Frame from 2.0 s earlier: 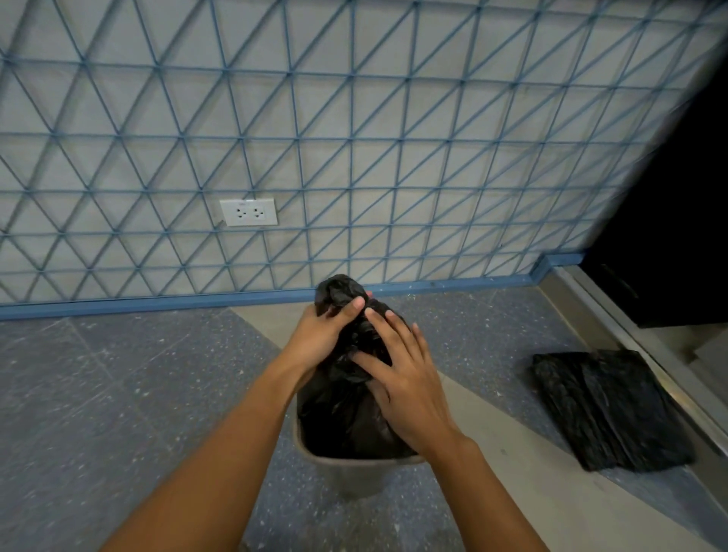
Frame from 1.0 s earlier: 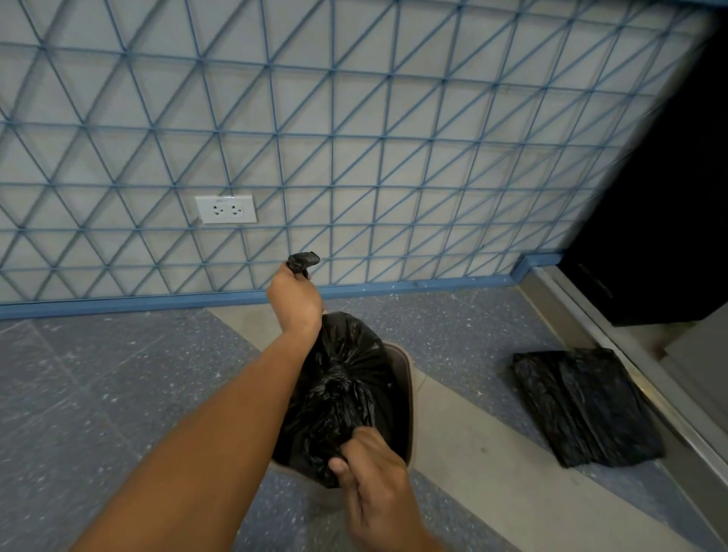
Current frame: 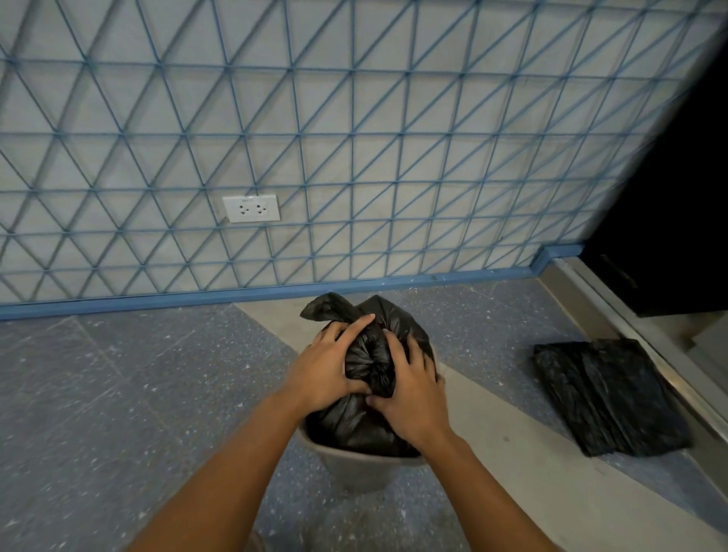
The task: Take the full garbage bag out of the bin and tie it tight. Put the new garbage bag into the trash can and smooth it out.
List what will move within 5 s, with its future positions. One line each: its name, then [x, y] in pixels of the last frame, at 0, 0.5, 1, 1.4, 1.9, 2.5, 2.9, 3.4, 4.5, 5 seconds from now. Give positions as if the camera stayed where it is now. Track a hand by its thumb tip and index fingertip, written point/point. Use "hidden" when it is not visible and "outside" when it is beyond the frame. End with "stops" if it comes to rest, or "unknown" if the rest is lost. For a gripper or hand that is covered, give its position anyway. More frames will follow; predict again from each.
full tied black garbage bag: [367, 378] [372, 357] [377, 360] [386, 346] [370, 339] [129, 165] [80, 371] [165, 423] hidden hidden
new empty black garbage bag: [611, 396] [611, 396] [611, 396] [611, 396] [611, 396] [611, 396] [611, 396] [611, 396] [611, 396] [622, 382]
left hand: [374, 385]/[373, 310] [362, 325]/[355, 270] [370, 312]/[361, 254] [376, 287]/[361, 219] [379, 244]/[359, 168] outside [107, 304]/[89, 236] [175, 443]/[165, 416] [606, 335]/[603, 318] [606, 423]/[579, 382]
right hand: [361, 391]/[389, 327] [371, 329]/[371, 293] [375, 316]/[376, 281] [379, 289]/[380, 252] [378, 246]/[379, 211] outside [125, 309]/[96, 241] [184, 440]/[167, 400] [655, 337]/[646, 329] [604, 406]/[632, 387]

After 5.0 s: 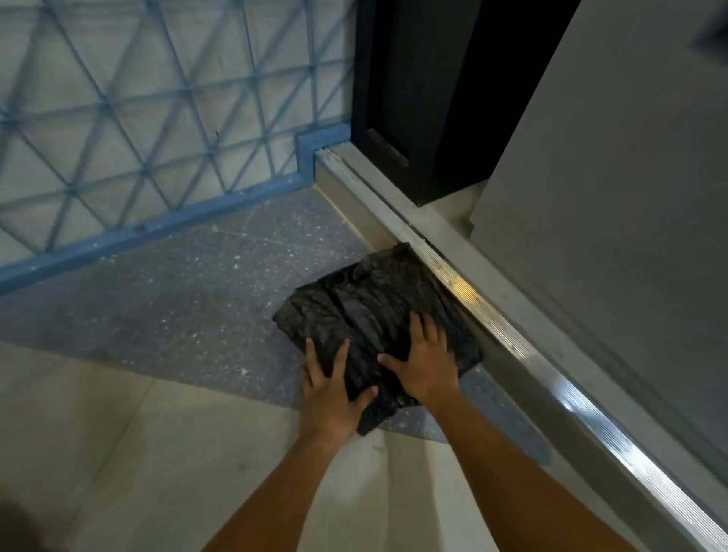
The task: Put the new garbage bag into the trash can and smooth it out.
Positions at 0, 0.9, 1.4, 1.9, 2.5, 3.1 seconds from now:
left hand: [377, 380]/[342, 332] [59, 335]/[137, 303] unknown
right hand: [379, 352]/[414, 309] [248, 372]/[214, 308] unknown

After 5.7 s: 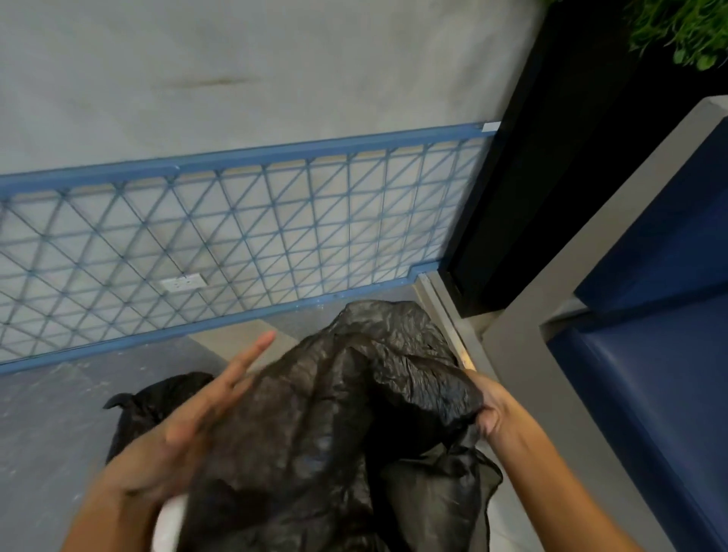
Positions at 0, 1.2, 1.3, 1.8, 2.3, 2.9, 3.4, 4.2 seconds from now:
new empty black garbage bag: [347, 438] [371, 421] [374, 422] [334, 426] [334, 383] [375, 374] [370, 416] [360, 408]
left hand: [261, 367]/[284, 331] [328, 379]/[331, 370] [337, 360]/[339, 346] [243, 323]/[274, 335] [297, 415]/[303, 431] [323, 390]/[338, 384] [248, 381]/[283, 378] [235, 408]/[268, 394]
right hand: [431, 379]/[413, 391] [337, 372]/[385, 272] [326, 397]/[343, 295] [396, 331]/[391, 353] [409, 356]/[389, 361] [411, 339]/[471, 301] [466, 363]/[445, 369] [481, 384]/[450, 373]

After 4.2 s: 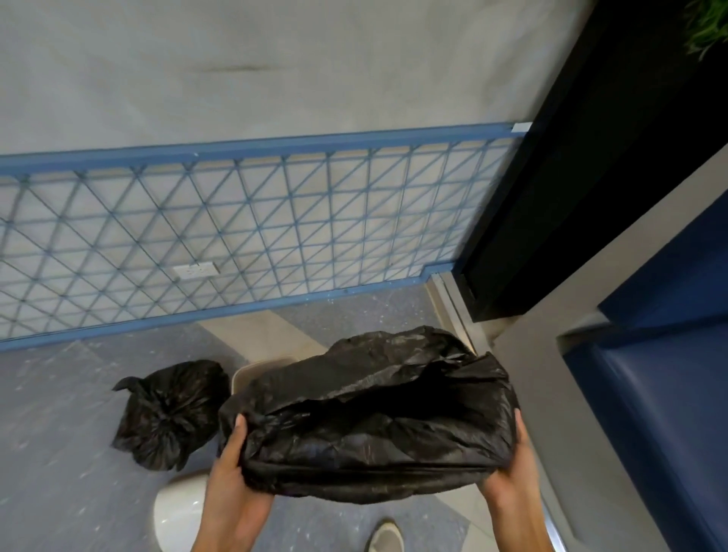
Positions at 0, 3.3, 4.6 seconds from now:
new empty black garbage bag: [373, 419] [244, 438] [265, 403]
left hand: [246, 411]/[280, 397] [150, 442]/[146, 444] [280, 406]/[285, 389]
right hand: [501, 401]/[469, 388] [326, 399]/[321, 389] [314, 372]/[329, 355]

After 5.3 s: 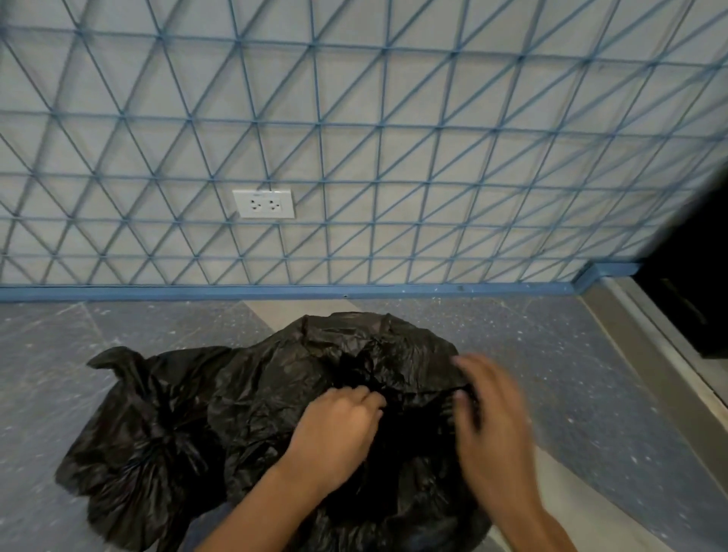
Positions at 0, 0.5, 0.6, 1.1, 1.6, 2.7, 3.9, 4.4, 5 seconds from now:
new empty black garbage bag: [358, 432] [368, 420] [370, 418] [369, 426] [382, 426] [375, 422] [373, 416] [375, 428] [370, 421]
left hand: [381, 415]/[387, 400] [349, 462]/[352, 407] [355, 462]/[352, 406] [333, 475]/[348, 426] unknown
right hand: [458, 389]/[451, 357] [371, 456]/[367, 390] [368, 458]/[367, 391] [408, 488]/[364, 424] [393, 467]/[367, 433] [379, 475]/[361, 394] [391, 543]/[390, 489] [317, 475]/[314, 400] [427, 408]/[432, 366]

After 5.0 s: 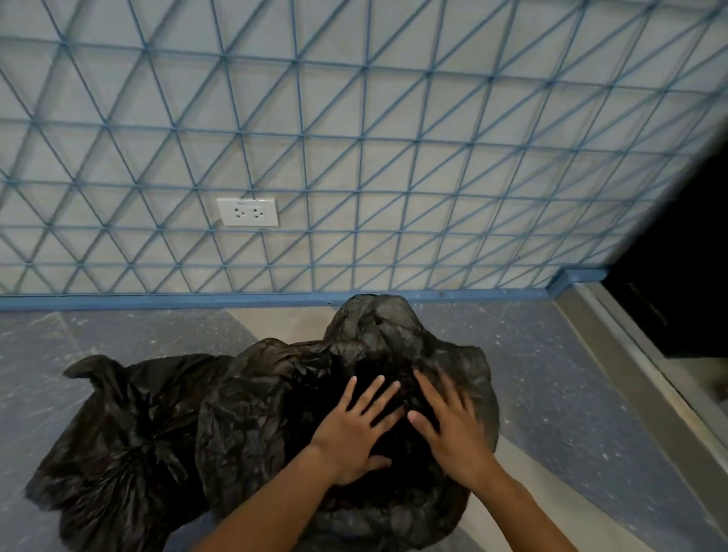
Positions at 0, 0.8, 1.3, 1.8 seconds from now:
new empty black garbage bag: [350, 423] [341, 431] [335, 441] [365, 422]
left hand: [393, 453]/[403, 400] [398, 437]/[398, 389] [391, 452]/[412, 406] [342, 352]/[346, 313]
right hand: [406, 408]/[411, 367] [461, 400]/[460, 381] [449, 369]/[441, 386] [422, 380]/[431, 320]

